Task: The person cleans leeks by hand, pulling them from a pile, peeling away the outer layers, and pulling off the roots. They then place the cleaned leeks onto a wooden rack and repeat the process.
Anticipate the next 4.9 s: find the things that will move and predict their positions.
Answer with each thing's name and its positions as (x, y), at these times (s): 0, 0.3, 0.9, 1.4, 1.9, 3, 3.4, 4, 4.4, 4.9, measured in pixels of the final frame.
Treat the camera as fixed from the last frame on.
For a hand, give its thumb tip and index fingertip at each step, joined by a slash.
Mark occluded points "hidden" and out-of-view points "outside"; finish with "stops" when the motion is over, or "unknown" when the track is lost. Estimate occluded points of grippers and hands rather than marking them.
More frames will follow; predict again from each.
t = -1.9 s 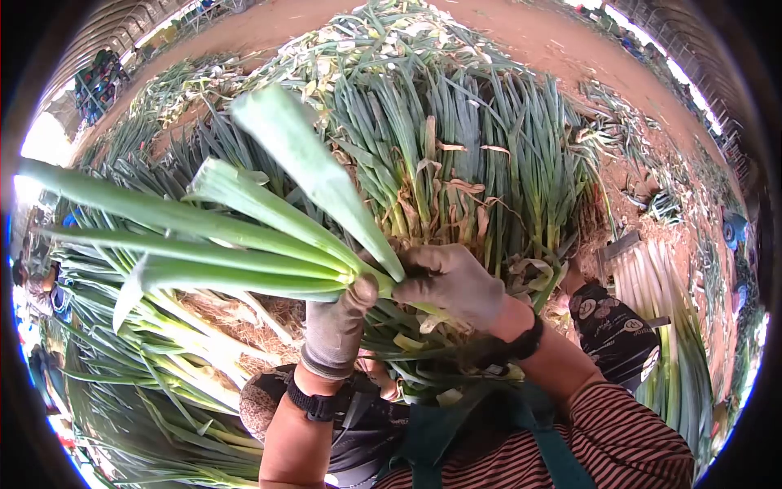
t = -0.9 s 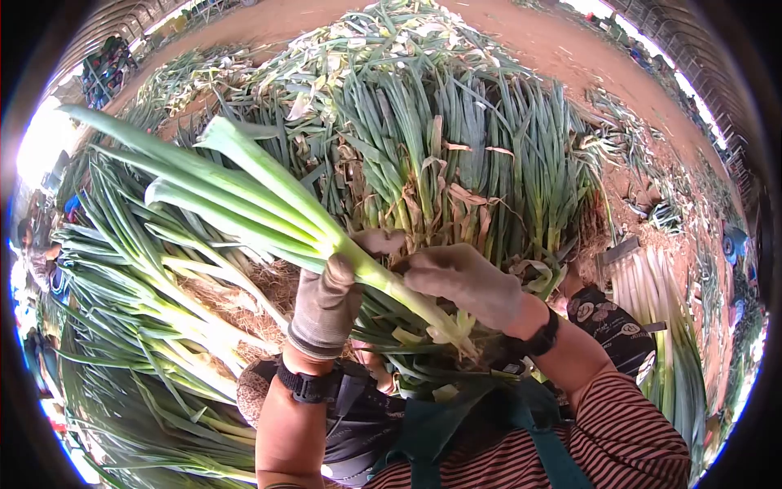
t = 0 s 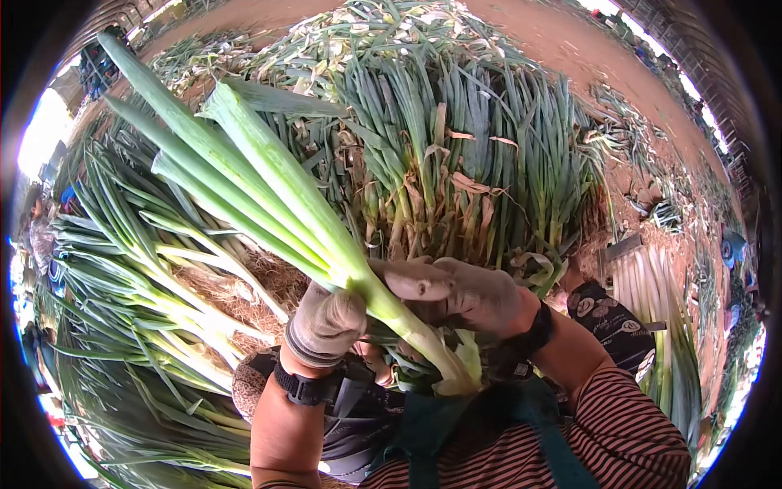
leek with a long white stalk and bent leaves: (354, 279) (367, 285) (324, 238) (336, 252) (296, 243) (282, 225) (248, 227) (179, 273) (255, 271) (193, 304)
left hand: (341, 312)/(414, 284) (361, 328)/(428, 297) (321, 240)/(352, 218) (321, 259)/(369, 235) (261, 238)/(328, 223) (285, 198)/(330, 228) (240, 199)/(271, 222) (144, 238)/(180, 262) (194, 222)/(232, 258) (146, 264)/(173, 295)
right hand: (410, 318)/(386, 299) (406, 338)/(383, 312) (485, 253)/(485, 240) (391, 215)/(398, 211) (400, 274)/(396, 261) (419, 323)/(425, 292) (477, 381)/(467, 369) (559, 356)/(555, 348) (408, 311)/(380, 301) (549, 369)/(550, 371)

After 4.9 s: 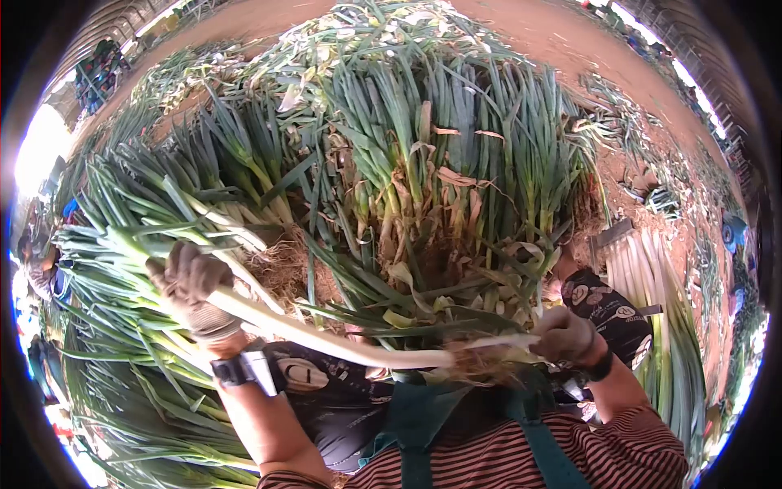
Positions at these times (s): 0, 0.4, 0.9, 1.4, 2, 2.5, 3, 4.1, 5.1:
leek with a long white stalk and bent leaves: (186, 281) (201, 297) (249, 185) (249, 185) (249, 185) hidden hidden hidden hidden
thick leek with broad leaves and bushy roots: hidden hidden (466, 185) (465, 188) (473, 181) (461, 198) (471, 177) (474, 233) (490, 236)
left hand: (148, 255)/(171, 281) (161, 266)/(193, 295) (83, 288)/(97, 293) (322, 239)/(331, 243) (329, 235)/(335, 241) (448, 220)/(444, 235) (478, 235)/(473, 242) (471, 214)/(472, 248) (485, 312)/(472, 309)
right hand: (530, 351)/(533, 354) (417, 362)/(410, 324) (468, 306)/(470, 301) (460, 234)/(466, 241) (453, 233)/(450, 230) (450, 312)/(460, 273) (483, 322)/(492, 296) (506, 373)/(462, 384) (492, 353)/(481, 331)

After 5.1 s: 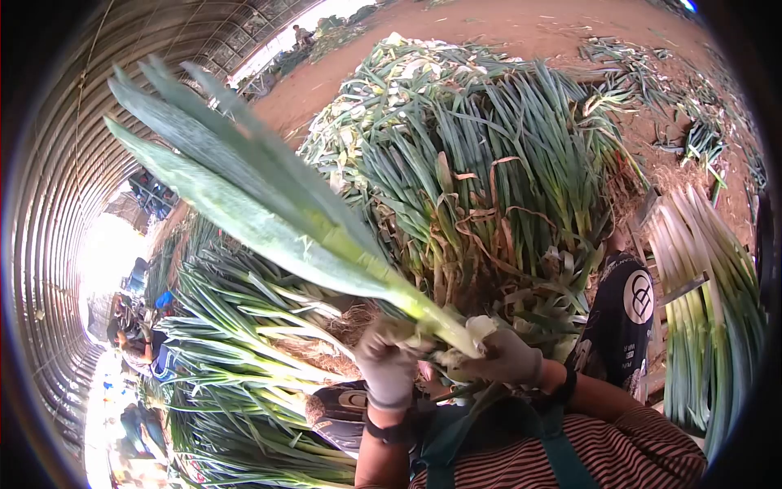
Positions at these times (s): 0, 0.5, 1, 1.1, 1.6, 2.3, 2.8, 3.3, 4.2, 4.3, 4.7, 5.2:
thick leek with broad leaves and bushy roots: (397, 291) (381, 262) (422, 251) (429, 255) (425, 244) (365, 325) (296, 353) (286, 352) (301, 359) (304, 359) (282, 358) (311, 350)
left hand: (431, 338)/(415, 337) (375, 275)/(380, 253) (413, 269)/(412, 267) (439, 285)/(437, 282) (383, 356)/(405, 355) (358, 322)/(343, 288) (291, 350)/(300, 330) (277, 334)/(290, 327) (287, 344)/(299, 340) (286, 344)/(298, 338) (262, 356)/(272, 331) (292, 343)/(307, 332)
right hand: (462, 368)/(460, 352) (477, 345)/(477, 329) (484, 325)/(489, 315) (485, 325)/(490, 314) (487, 326)/(493, 312) (405, 338)/(416, 315) (496, 295)/(503, 267) (449, 385)/(438, 379) (589, 360)/(585, 331) (550, 368)/(538, 318) (391, 415)/(376, 380) (459, 420)/(460, 415)

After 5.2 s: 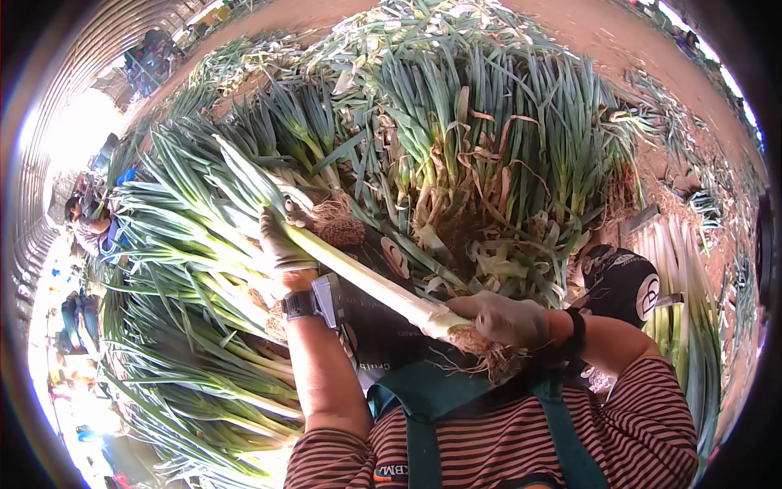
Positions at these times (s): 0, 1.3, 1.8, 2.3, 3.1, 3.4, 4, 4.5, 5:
thick leek with broad leaves and bushy roots: (283, 222) (284, 229) (286, 226) (278, 229) (273, 264) (277, 272) (275, 280) (269, 297) (263, 305)
left hand: (263, 210)/(285, 201) (264, 207)/(285, 206) (268, 204)/(289, 202) (261, 207)/(279, 206) (271, 255)/(275, 239) (269, 268)/(266, 253) (273, 282)/(253, 261) (274, 304)/(252, 274) (279, 309)/(249, 281)
right hand: (470, 330)/(453, 332) (507, 329)/(514, 308) (474, 345)/(454, 324) (592, 315)/(602, 296) (493, 242)/(506, 206) (431, 247)/(432, 228) (427, 240)/(431, 236) (511, 189)/(507, 191) (478, 220)/(483, 205)

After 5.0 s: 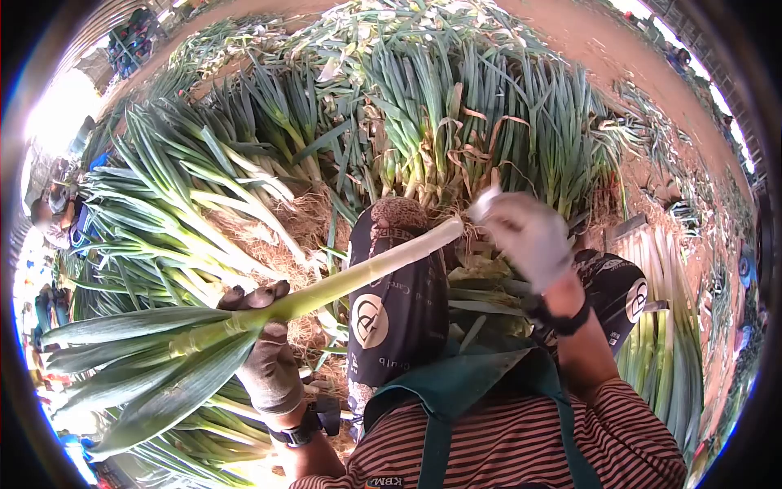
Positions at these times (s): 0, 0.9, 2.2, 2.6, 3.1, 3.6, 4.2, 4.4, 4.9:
thick leek with broad leaves and bushy roots: (254, 320) (253, 343) (217, 465) hidden hidden hidden hidden hidden hidden
leek with withered yellow-brown outer leaves: hidden hidden hidden hidden hidden (441, 164) (444, 170) (442, 165) (459, 150)
left hand: (275, 326)/(236, 290) (239, 344)/(231, 316) (184, 437)/(188, 437) (246, 190)/(242, 177) (353, 127)/(355, 124) (352, 145)/(350, 145) (370, 148)/(361, 152) (365, 151)/(359, 151) (377, 156)/(376, 149)
right hand: (492, 226)/(497, 210) (501, 186)/(494, 194) (482, 226)/(485, 218) (447, 308)/(447, 294) (472, 206)/(469, 208) (423, 213)/(423, 200) (438, 199)/(444, 206) (440, 193)/(446, 201) (462, 198)/(473, 193)

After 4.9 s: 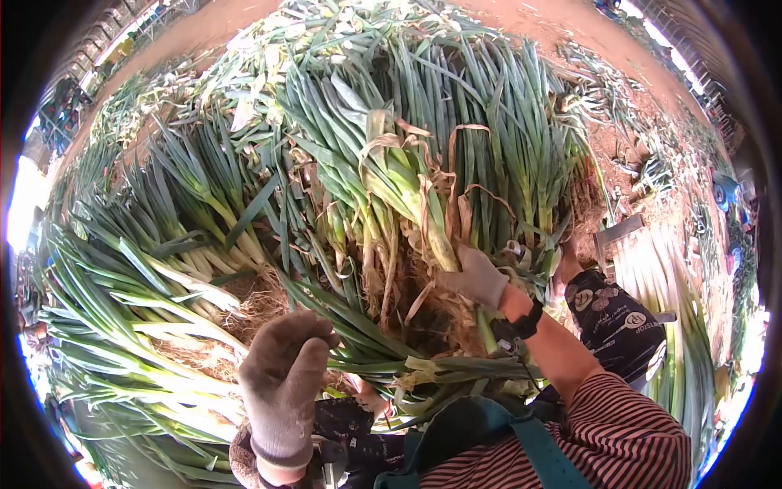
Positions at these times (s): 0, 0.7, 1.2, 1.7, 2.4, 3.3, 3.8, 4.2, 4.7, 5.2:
leek with withered yellow-brown outer leaves: (422, 214) (388, 281) (376, 272) (378, 285) (291, 246) (569, 112) (422, 231) (357, 248) (365, 236) (438, 180)
left hand: (319, 342)/(313, 321) (391, 311)/(385, 269) (397, 290)/(398, 265) (387, 286)/(395, 255) (279, 247)/(286, 240) (543, 420)/(565, 401) (518, 316)/(488, 258) (449, 383)/(453, 326) (520, 392)/(526, 418) (533, 441)/(518, 418)
right hand: (439, 279)/(449, 260) (488, 372)/(458, 316) (430, 306)/(424, 285) (505, 367)/(484, 346) (601, 408)/(618, 376) (604, 334)/(587, 324) (556, 369)/(553, 340) (510, 365)/(513, 336) (498, 366)/(497, 335) (528, 370)/(513, 349)

